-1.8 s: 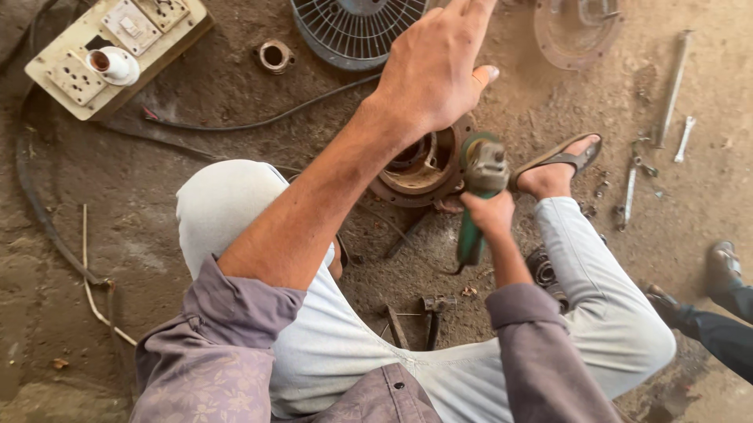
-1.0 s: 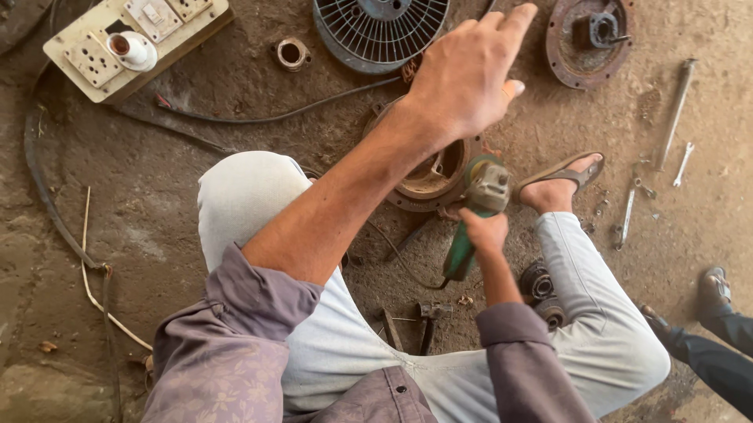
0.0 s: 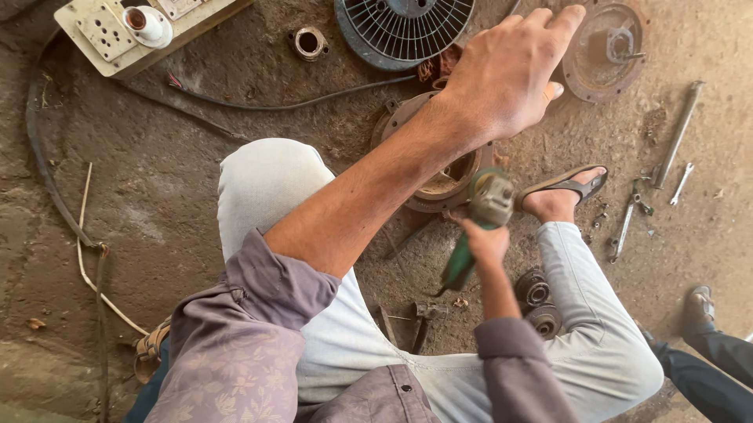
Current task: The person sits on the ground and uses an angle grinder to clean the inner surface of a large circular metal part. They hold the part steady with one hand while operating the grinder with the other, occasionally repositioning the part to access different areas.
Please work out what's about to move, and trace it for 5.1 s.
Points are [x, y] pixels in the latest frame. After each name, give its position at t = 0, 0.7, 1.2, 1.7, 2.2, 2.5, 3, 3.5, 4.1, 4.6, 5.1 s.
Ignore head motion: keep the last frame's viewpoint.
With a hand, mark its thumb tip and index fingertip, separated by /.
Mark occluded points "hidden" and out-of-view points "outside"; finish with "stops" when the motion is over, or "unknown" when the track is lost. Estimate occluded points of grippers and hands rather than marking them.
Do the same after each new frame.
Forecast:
green angle grinder: [481, 224] [448, 245] [491, 188] [502, 208] [460, 227] [444, 228] [428, 232] [435, 220] [458, 159] [474, 193] [478, 140]
left hand: [554, 86]/outside [521, 85]/[522, 12] [438, 106]/[394, 59] [395, 164]/[367, 133] [385, 128]/[383, 66] [449, 92]/[445, 42] [467, 88]/[470, 43] [482, 89]/[487, 41] [499, 91]/[506, 45] [533, 70]/[532, 37] [511, 39]/[490, 38]
right hand: [465, 221]/[477, 222] [433, 239]/[440, 243] [474, 186]/[491, 187] [487, 202]/[499, 202] [447, 226]/[462, 223] [428, 227]/[447, 221] [415, 232]/[431, 230] [422, 218]/[439, 213] [447, 166]/[469, 157] [459, 197]/[473, 184] [463, 148]/[479, 132]

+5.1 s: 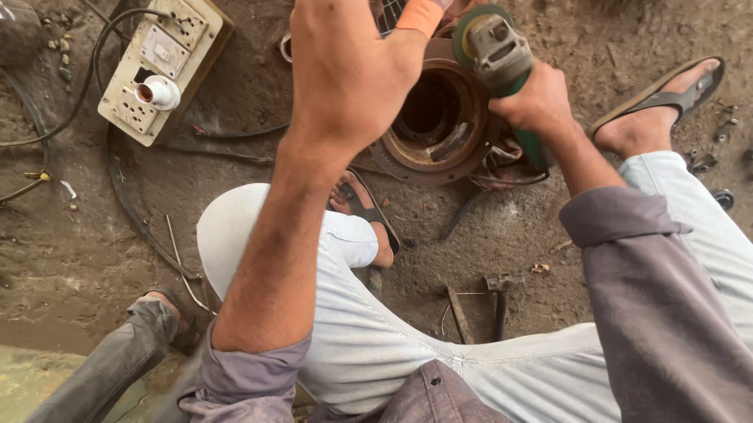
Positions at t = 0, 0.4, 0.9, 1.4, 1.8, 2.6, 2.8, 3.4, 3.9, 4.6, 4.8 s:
green angle grinder: [509, 85] [518, 83] [519, 123] [473, 102] [488, 103] [452, 119] [461, 112] [529, 133] [492, 120] [481, 110] [449, 94]
right hand: [491, 101]/[509, 73] [499, 103]/[518, 81] [496, 131]/[518, 116] [451, 114]/[474, 94] [464, 114]/[497, 88] [435, 131]/[461, 101] [446, 126]/[472, 95] [506, 135]/[527, 126] [467, 124]/[508, 102] [461, 122]/[499, 112] [434, 114]/[470, 97]

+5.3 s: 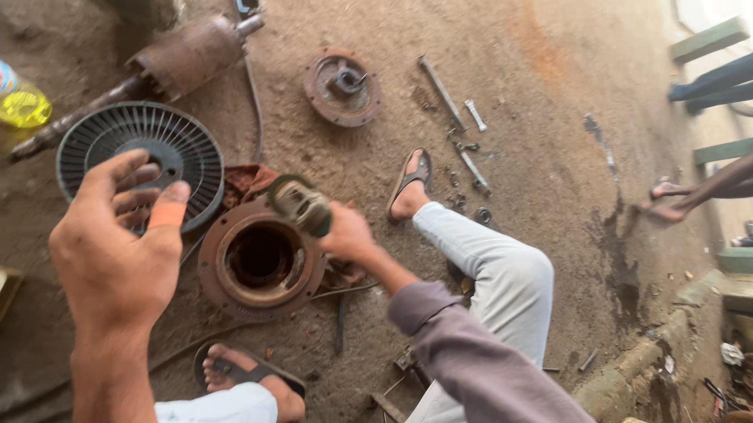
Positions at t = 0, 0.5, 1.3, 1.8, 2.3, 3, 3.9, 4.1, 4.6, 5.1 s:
green angle grinder: [319, 220] [338, 222] [340, 255] [343, 264] [329, 306] [322, 302] [307, 242] [295, 241] [290, 268] [339, 274]
left hand: [180, 183]/[140, 152] [206, 164]/[181, 157] [202, 170]/[207, 196] [198, 162]/[201, 193] [201, 152]/[211, 174] [212, 135]/[199, 136] [208, 133]/[158, 112] [196, 155]/[132, 120] [184, 167]/[146, 137] [194, 173]/[164, 145]
right hand: [311, 237]/[321, 213] [331, 238]/[334, 213] [335, 271]/[338, 250] [331, 282]/[341, 259] [324, 325]/[330, 301] [310, 319]/[320, 293] [282, 251]/[299, 232] [273, 265]/[291, 241] [275, 287]/[286, 260] [324, 287]/[332, 267]

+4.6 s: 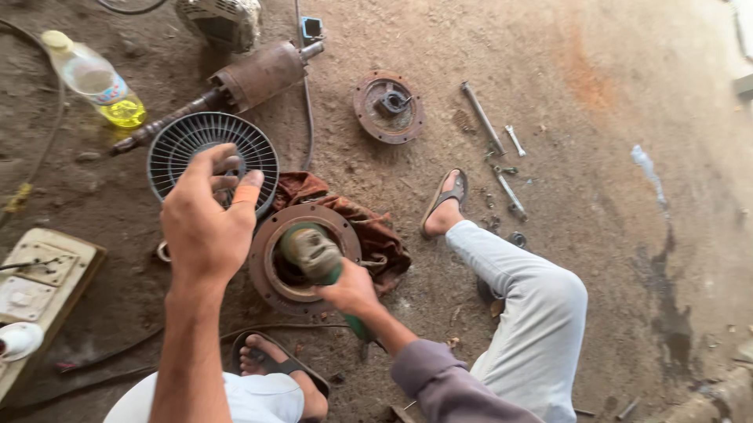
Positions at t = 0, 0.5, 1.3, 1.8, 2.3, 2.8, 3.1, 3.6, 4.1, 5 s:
green angle grinder: [328, 274] [373, 284] [392, 279] [393, 281] [392, 284] [385, 286] [383, 286] [380, 288] stops
left hand: [256, 171]/[229, 145] [262, 177]/[241, 152] [333, 262]/[313, 235] [354, 276]/[334, 249] [363, 274]/[340, 246] stops
right hand: [314, 290]/[325, 266] [359, 295]/[367, 277] [375, 292]/[375, 275] [377, 297]/[377, 284] [376, 298]/[379, 284] [371, 304]/[374, 290] [370, 304]/[373, 291] [367, 308]/[371, 292] stops

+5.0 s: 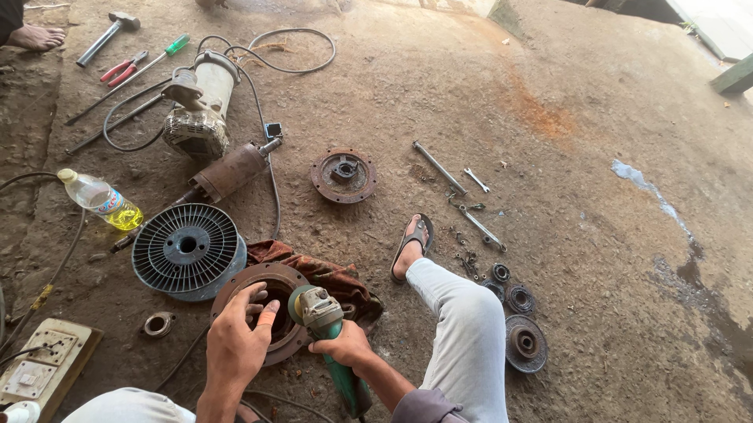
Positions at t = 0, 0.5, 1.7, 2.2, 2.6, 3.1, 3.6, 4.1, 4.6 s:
green angle grinder: [327, 333] [339, 336] [357, 316] [343, 315] [345, 316] [347, 317] [351, 321] [341, 313] [331, 304]
left hand: [275, 303]/[262, 286] [256, 293]/[241, 276] [376, 373]/[350, 354] [360, 351]/[330, 337] unknown
right hand: [312, 349]/[321, 336] [320, 344]/[330, 336] [348, 303]/[349, 309] [320, 295]/[324, 305] [275, 266]/[283, 284] [340, 299]/[352, 316] [342, 307]/[349, 311] [242, 260]/[262, 262] unknown

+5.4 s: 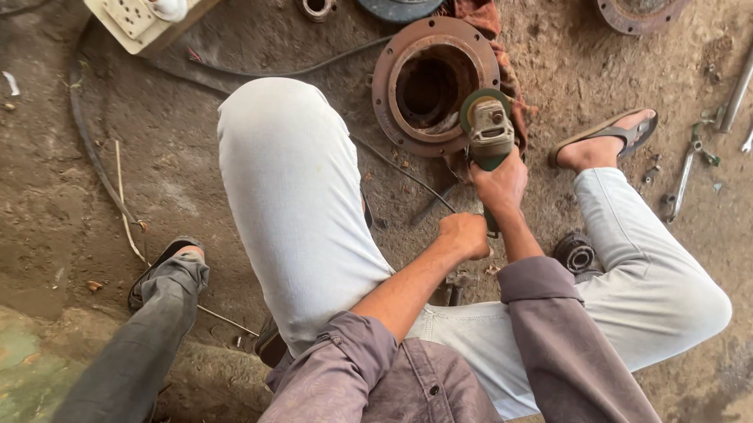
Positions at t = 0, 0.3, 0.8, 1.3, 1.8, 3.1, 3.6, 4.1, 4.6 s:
green angle grinder: [492, 155] [483, 169] [476, 174] [475, 168] [498, 177] [491, 189] [488, 186] stops
left hand: [481, 251]/[474, 239] [479, 255]/[475, 243] [466, 255]/[464, 242] [472, 261]/[460, 241] [473, 256]/[461, 235] [456, 195]/[445, 177] [460, 198]/[453, 179] [465, 200]/[456, 181] [466, 201]/[457, 181]
right hand: [472, 162]/[499, 149] [466, 175]/[492, 163] [463, 179]/[488, 166] [464, 175]/[492, 158] [480, 170]/[499, 168] [479, 171]/[488, 185] [475, 166]/[485, 182] stops

